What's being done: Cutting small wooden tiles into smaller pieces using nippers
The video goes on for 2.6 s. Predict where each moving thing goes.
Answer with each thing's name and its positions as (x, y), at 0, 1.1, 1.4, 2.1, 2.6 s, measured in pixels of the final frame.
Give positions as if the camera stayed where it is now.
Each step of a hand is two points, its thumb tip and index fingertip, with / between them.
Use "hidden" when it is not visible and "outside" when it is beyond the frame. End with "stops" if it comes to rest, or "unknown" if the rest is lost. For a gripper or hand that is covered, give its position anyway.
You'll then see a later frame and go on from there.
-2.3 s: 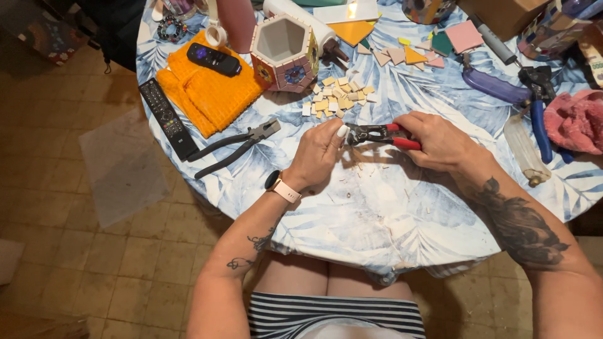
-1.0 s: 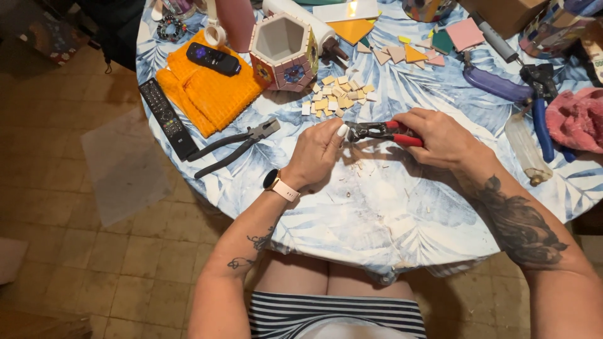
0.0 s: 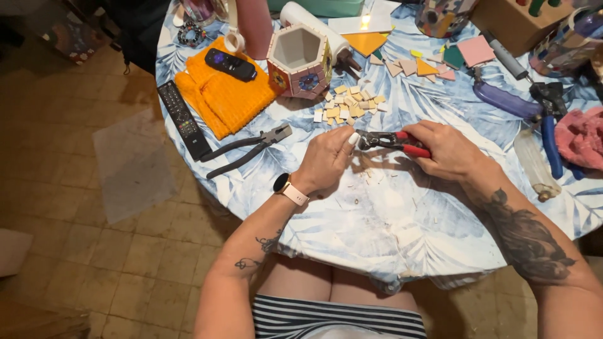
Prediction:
red-handled tile nippers: (391, 142) (392, 142) (410, 112) (429, 78) (431, 77)
left hand: (354, 136)/(349, 148) (352, 133)/(348, 150) (365, 151)/(361, 162) (335, 117)/(327, 103) (325, 120)/(323, 101)
right hand: (408, 154)/(402, 132) (411, 154)/(410, 138) (421, 134)/(424, 116) (427, 103)/(456, 89) (427, 98)/(451, 65)

